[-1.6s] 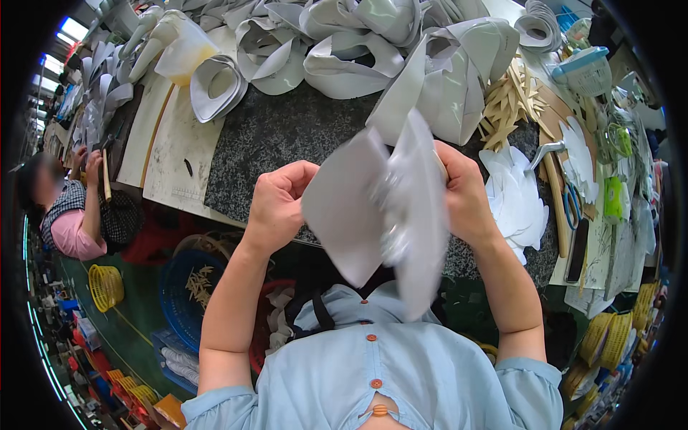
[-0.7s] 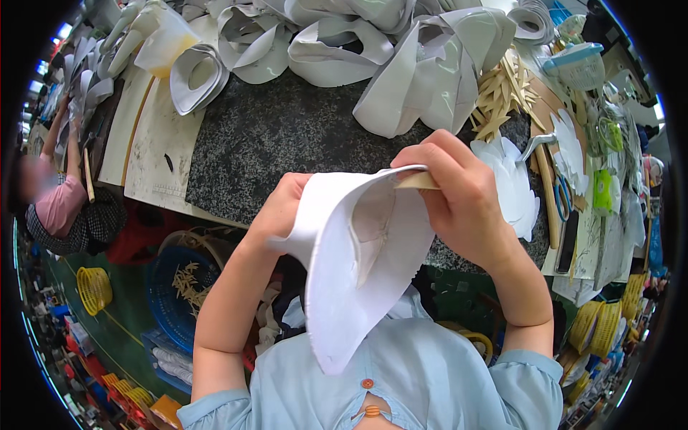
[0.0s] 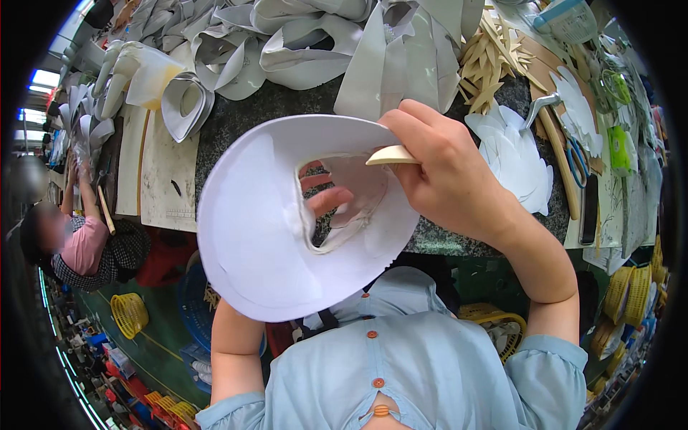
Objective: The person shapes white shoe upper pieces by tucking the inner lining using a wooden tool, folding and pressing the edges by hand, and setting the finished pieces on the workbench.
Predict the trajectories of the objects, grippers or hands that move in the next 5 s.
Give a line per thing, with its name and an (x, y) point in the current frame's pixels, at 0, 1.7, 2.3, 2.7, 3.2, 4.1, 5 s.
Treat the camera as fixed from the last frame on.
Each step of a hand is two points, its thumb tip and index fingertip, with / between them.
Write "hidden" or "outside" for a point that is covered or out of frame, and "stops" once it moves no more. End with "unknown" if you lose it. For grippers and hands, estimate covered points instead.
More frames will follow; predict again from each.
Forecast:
white shoe upper with rhinestone bow: (296, 220) (337, 244) (336, 138) (322, 199) (303, 224) (299, 235) (319, 213)
small flat wooden strip: (391, 157) (403, 235) (417, 140) (386, 162) (380, 168) (392, 174) (392, 166)
left hand: (337, 197)/(324, 158) (345, 205)/(354, 180) (343, 203)/(351, 180) (332, 190)/(332, 178) (320, 209)/(321, 193) (325, 189)/(326, 176) (320, 185)/(322, 171)
right hand: (400, 156)/(387, 141) (394, 196)/(377, 169) (379, 134)/(376, 114) (356, 163)/(348, 141) (364, 171)/(352, 151) (359, 177)/(353, 157) (357, 172)/(357, 155)

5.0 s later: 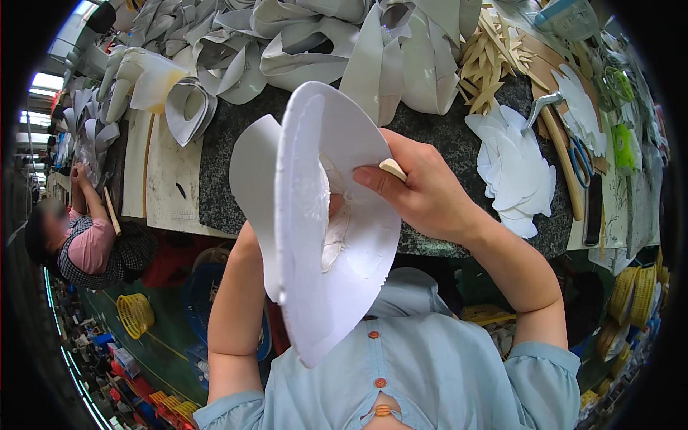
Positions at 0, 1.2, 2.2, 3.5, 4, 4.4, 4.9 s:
white shoe upper with rhinestone bow: (320, 215) (365, 191) (434, 183) (435, 156) (442, 174) (450, 201) (425, 244)
small flat wooden strip: (393, 169) hidden (364, 199) (372, 181) (371, 183) hidden hidden
left hand: (322, 187)/(325, 173) (316, 194)/(322, 181) (354, 214)/(366, 207) (365, 201)/(375, 195) (361, 205)/(372, 197) (359, 212)/(369, 193) (356, 219)/(363, 192)
right hand: (357, 175)/(357, 157) (399, 171)/(384, 166) (368, 214)/(367, 201) (376, 187)/(379, 173) (377, 183)/(383, 179) (392, 191)/(391, 175) (402, 236)/(391, 215)

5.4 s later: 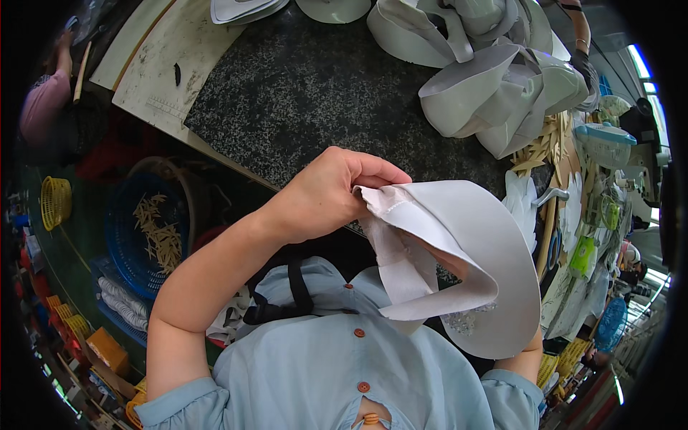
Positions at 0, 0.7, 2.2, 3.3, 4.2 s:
white shoe upper with rhinestone bow: (457, 258) (420, 118) (416, 145) (393, 97) (410, 105)
left hand: (391, 202)/(410, 184) (358, 150)/(394, 109) (374, 178)/(385, 116) (381, 161)/(376, 101) (393, 187)/(401, 131)
right hand: (418, 240)/(411, 213) (461, 179)/(415, 134) (493, 140)/(455, 157) (405, 181)/(417, 160) (409, 206)/(438, 176)

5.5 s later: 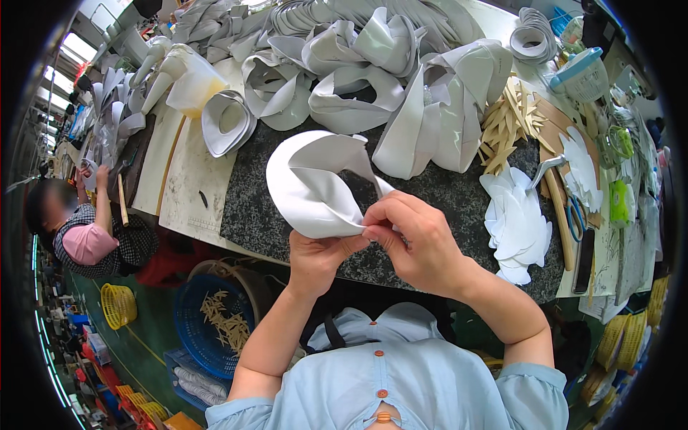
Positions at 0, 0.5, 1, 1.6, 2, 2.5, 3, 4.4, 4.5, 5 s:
white shoe upper with rhinestone bow: (323, 185) (331, 176) (348, 192) (358, 196) (354, 194) (353, 200) (338, 196) (362, 220) stops
left hand: (361, 239)/(354, 213) (345, 218)/(342, 196) (341, 220)/(345, 196) (353, 220)/(354, 192) (349, 223)/(345, 200) (341, 221)/(345, 194) (318, 216)/(318, 189) (353, 243)/(350, 212) (353, 246)/(349, 214) (348, 239)/(345, 212)
right hand: (372, 231)/(376, 223) (371, 225)/(373, 212) (382, 222)/(387, 215) (385, 231)/(385, 222) (378, 221)/(379, 206) (397, 199)/(401, 176) (381, 218)/(396, 192) (390, 219)/(393, 201) (387, 218)/(394, 200) (382, 251)/(390, 238)

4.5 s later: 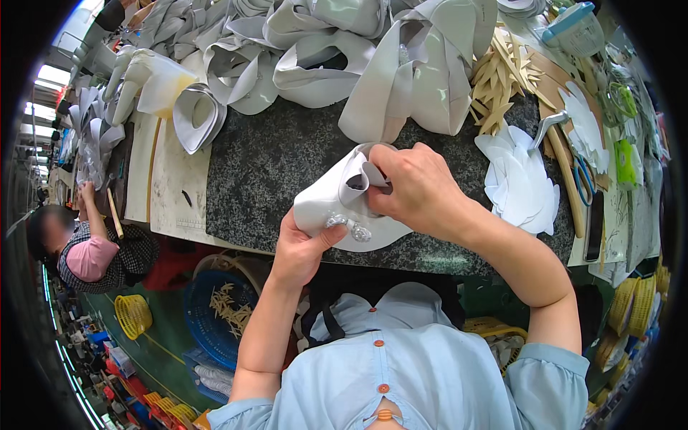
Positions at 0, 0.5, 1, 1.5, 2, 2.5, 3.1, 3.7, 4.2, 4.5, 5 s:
white shoe upper with rhinestone bow: (344, 201) (345, 197) (343, 203) (343, 206) (357, 198) (345, 199) (334, 178) (331, 186) (330, 194) (320, 182) (293, 165)
left hand: (339, 230)/(332, 194) (331, 223)/(327, 192) (342, 243)/(334, 206) (344, 241)/(336, 207) (320, 224)/(333, 196) (332, 210)/(322, 183) (328, 200)/(308, 179) (329, 204)/(307, 182) (303, 210)/(304, 178) (303, 209)/(293, 183) (317, 218)/(300, 200)
right hand: (373, 194)/(379, 174) (370, 232)/(377, 218) (378, 233)/(381, 224) (379, 247)/(371, 232) (382, 241)/(378, 231) (377, 220)/(378, 203) (353, 226)/(358, 209) (350, 221)/(357, 211) (356, 212)/(352, 200) (335, 216)/(344, 202) (357, 244)/(369, 224)

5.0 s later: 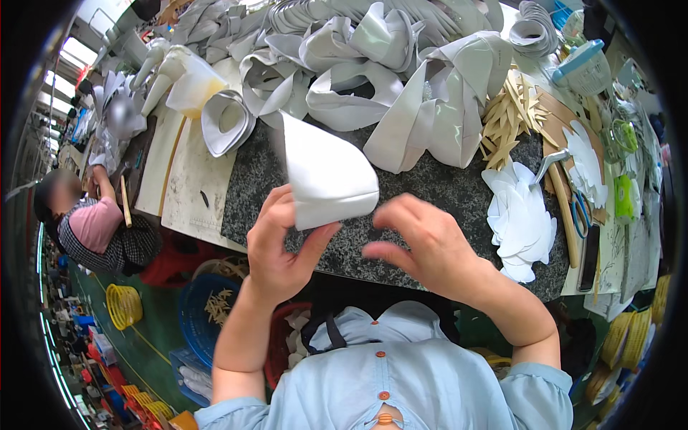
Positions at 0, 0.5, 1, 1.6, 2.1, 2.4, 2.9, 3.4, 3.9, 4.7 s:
white shoe upper with rhinestone bow: (325, 177) (397, 234) (404, 210) (402, 199) (400, 202) (404, 216) (400, 284) (387, 278) (357, 232) (364, 204)
left hand: (339, 227)/(328, 209) (385, 261)/(401, 235) (400, 235)/(414, 214) (395, 225)/(401, 207) (388, 225)/(399, 207) (388, 239)/(402, 221) (392, 289)/(395, 254) (382, 290)/(391, 257) (356, 252)/(365, 234) (363, 225)/(364, 219)
right hand: (373, 255)/(385, 237) (427, 250)/(411, 236) (414, 239)/(408, 226) (417, 223)/(414, 216) (432, 226)/(420, 218) (429, 244)/(421, 232) (421, 286)/(410, 262) (417, 284)/(396, 253) (419, 264)/(413, 252) (404, 255)/(384, 233)

